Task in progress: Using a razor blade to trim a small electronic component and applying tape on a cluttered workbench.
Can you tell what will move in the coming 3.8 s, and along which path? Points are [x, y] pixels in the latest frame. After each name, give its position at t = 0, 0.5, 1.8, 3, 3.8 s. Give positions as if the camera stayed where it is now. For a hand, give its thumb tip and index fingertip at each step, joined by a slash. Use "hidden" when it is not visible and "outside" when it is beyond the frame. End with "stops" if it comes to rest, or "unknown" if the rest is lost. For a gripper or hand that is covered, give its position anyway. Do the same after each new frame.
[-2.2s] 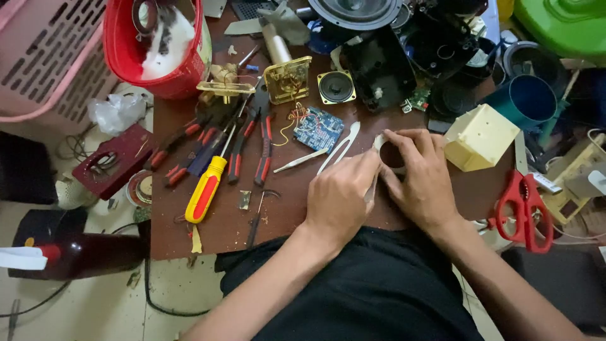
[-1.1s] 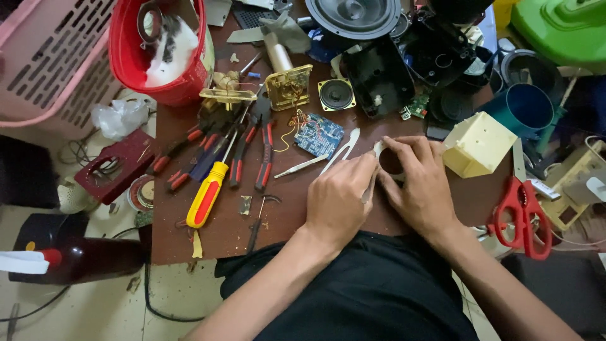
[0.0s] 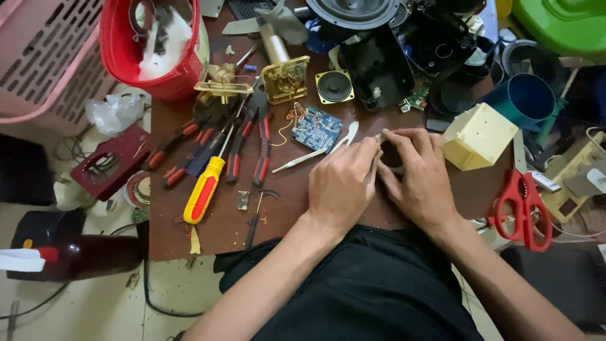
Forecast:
flat metal razor blade: [372, 173] [371, 172] [372, 183] [378, 182] [365, 184]

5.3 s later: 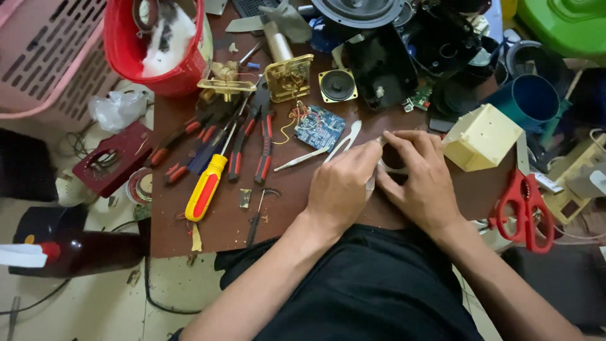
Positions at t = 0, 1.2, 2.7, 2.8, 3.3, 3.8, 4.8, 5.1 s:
left hand: [369, 159]/[377, 160] [371, 154]/[379, 151] [371, 163]/[379, 161] [372, 162]/[378, 164] [371, 155]/[381, 147] [370, 162]/[374, 163] stops

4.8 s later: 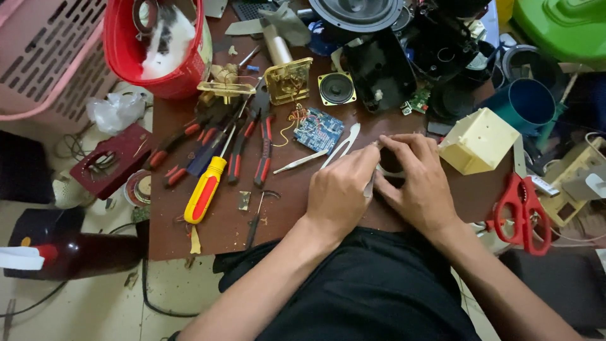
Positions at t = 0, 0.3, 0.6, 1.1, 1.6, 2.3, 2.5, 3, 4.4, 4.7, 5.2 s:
flat metal razor blade: [369, 186] [369, 186] [369, 185] [373, 181] [376, 173] [369, 184] [369, 183] [370, 178] [341, 128] stops
white forked tweezers: [344, 145] [344, 145] [344, 145] [344, 145] [344, 145] [344, 145] [344, 145] [344, 145] [364, 133] stops
left hand: [369, 166]/[371, 167] [372, 164]/[372, 165] [369, 163]/[370, 166] [370, 160]/[372, 164] [377, 162]/[376, 146] [367, 159]/[372, 168] [372, 161]/[373, 164] [372, 160]/[372, 160] [363, 133]/[359, 136] stops
right hand: [376, 174]/[380, 138] [375, 172]/[380, 138] [376, 173]/[381, 138] [379, 171]/[382, 135] [376, 176]/[384, 140] [376, 170]/[384, 136] [376, 170]/[383, 135] [378, 170]/[383, 137] [369, 164]/[384, 130] stops

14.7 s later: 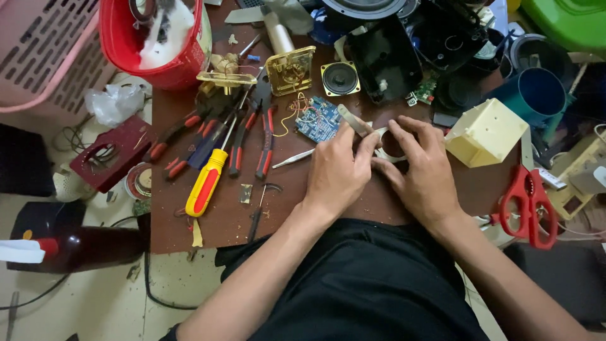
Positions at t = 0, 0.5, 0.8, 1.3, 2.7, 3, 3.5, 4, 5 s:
cream plastic ring frame: [390, 145] [390, 143] [389, 142] [389, 143] [391, 142] [391, 142] [393, 139] [394, 143] [402, 139]
flat metal razor blade: [353, 120] [349, 116] [347, 116] [349, 116] [347, 117] [348, 116] [339, 124] [363, 158] [363, 171]
left hand: [377, 135]/[370, 134] [372, 132]/[364, 133] [370, 128]/[363, 128] [371, 132]/[366, 132] [369, 131]/[365, 133] [368, 132]/[364, 133] [372, 127]/[365, 123] [391, 142]/[386, 139] [358, 144]/[375, 134]
right hand: [372, 159]/[389, 122] [379, 161]/[389, 121] [377, 160]/[389, 121] [376, 159]/[391, 121] [376, 156]/[398, 121] [375, 155]/[399, 124] [395, 141]/[403, 140] [398, 140]/[409, 150] [402, 136]/[417, 150]

